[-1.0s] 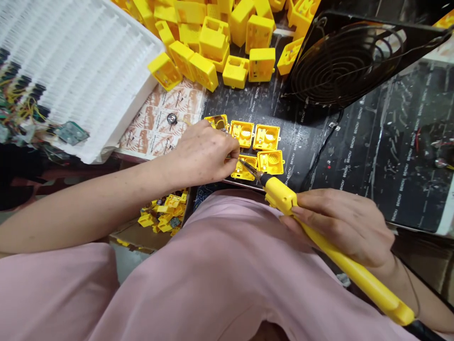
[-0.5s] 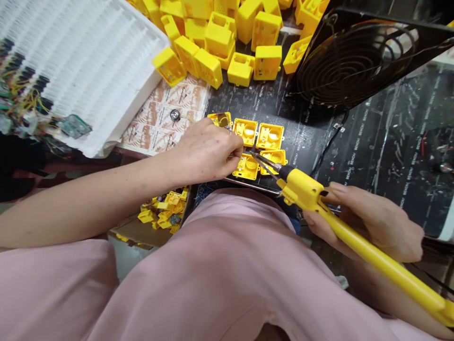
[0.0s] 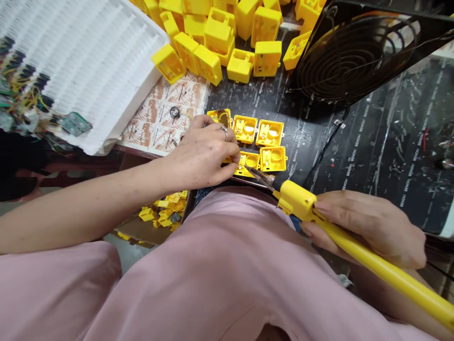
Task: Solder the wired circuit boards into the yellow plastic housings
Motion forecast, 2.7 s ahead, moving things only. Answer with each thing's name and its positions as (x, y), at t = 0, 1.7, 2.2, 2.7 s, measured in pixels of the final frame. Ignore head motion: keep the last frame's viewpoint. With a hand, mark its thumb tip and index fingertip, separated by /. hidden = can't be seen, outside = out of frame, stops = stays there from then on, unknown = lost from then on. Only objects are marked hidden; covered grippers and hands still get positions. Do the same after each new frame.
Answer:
yellow soldering gun: (330, 227) hidden hidden (299, 129)
left hand: (234, 158)/(228, 166) (232, 150)/(235, 142) (263, 168)/(268, 130) (90, 111)/(121, 109)

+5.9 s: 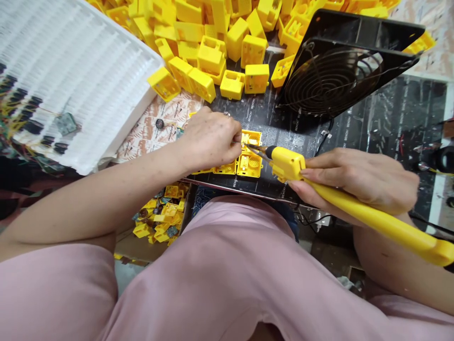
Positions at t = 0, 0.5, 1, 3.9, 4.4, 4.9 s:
yellow soldering gun: (326, 189) hidden hidden hidden hidden (418, 169)
wired green circuit board: (66, 123) (66, 123) (66, 123) (84, 124) (26, 90) hidden
left hand: (233, 141)/(232, 143) (236, 140)/(232, 142) (235, 133)/(238, 137) (92, 90)/(87, 105) outside (173, 108)/(179, 119)

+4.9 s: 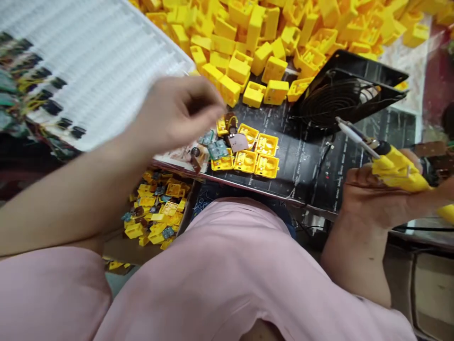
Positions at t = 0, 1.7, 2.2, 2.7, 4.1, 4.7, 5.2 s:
yellow soldering gun: (404, 174) (342, 208) (357, 204) (354, 202) (356, 200) (355, 211) (338, 213)
left hand: (215, 106)/(215, 116) (253, 155)/(246, 162) (253, 156)/(247, 161) (256, 157)/(252, 151) (243, 147)/(232, 156) (249, 162)/(248, 169) (256, 159)/(246, 169)
right hand: (438, 176)/(374, 153) (306, 193)/(319, 201) (316, 198)/(328, 203) (319, 191)/(340, 172) (326, 189)/(356, 173) (319, 206)/(343, 198) (303, 206)/(323, 211)

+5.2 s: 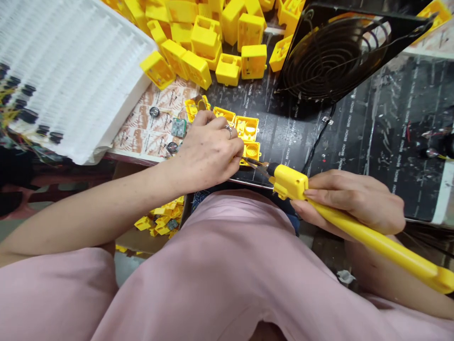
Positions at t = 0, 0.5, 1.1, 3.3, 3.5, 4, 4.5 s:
yellow soldering gun: (323, 207) (320, 205) (338, 192) (345, 194) (358, 195) (358, 194) (354, 194)
right hand: (282, 199)/(305, 205) (283, 203)/(302, 203) (317, 197)/(317, 188) (305, 186)/(328, 166) (316, 186)/(365, 156) (320, 183)/(361, 163) (317, 182)/(341, 163)

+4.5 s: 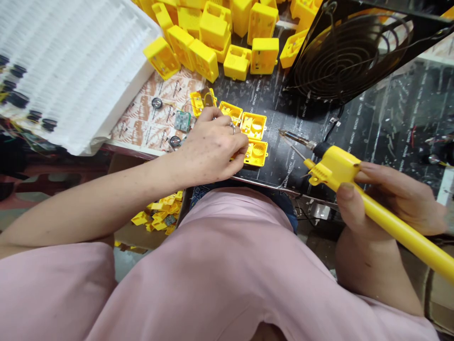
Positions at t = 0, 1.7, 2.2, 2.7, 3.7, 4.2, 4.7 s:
yellow soldering gun: (362, 197) hidden (281, 121) (277, 144) (269, 87) (281, 105) (288, 120)
yellow plastic housing: hidden hidden (181, 99) (196, 135) (203, 149) stops
yellow plastic housing: hidden hidden (233, 131) (250, 149) (221, 160) stops
yellow plastic housing: hidden hidden (206, 80) (206, 80) (215, 88) (216, 122) (216, 122)
yellow plastic housing: hidden (245, 52) (247, 99) (247, 99) (252, 106) (254, 125) (251, 131)
yellow plastic housing: hidden (160, 71) (160, 71) (160, 71) (160, 71) (160, 71) (191, 125)
left hand: (240, 149)/(235, 158) (235, 107)/(239, 81) (205, 123)/(215, 108) (213, 158)/(210, 123) (226, 87)/(228, 93) (226, 97)/(228, 99) (198, 105)/(202, 115)

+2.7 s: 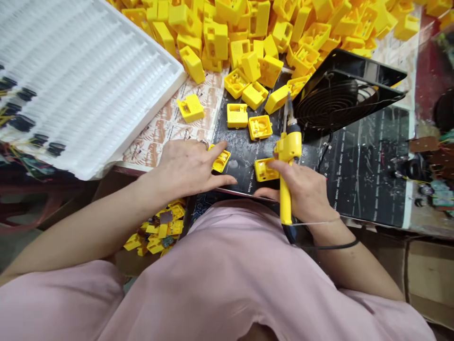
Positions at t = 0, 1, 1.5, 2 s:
yellow soldering gun: (287, 165) (276, 117) (288, 133) (296, 146)
yellow plastic housing: (220, 159) (233, 174) stops
yellow plastic housing: (266, 170) (253, 184) stops
yellow plastic housing: (237, 116) (241, 122) (242, 149) (242, 149)
yellow plastic housing: (260, 127) (261, 132) (266, 149) (265, 154)
yellow plastic housing: (190, 108) (190, 108) (190, 108) (208, 148)
left hand: (224, 175)/(219, 143) (239, 115)/(237, 118) (239, 123)/(236, 123) (215, 130)/(213, 136)
right hand: (256, 185)/(270, 163) (258, 140)/(252, 127) (264, 160)/(264, 141) (270, 161)/(270, 149)

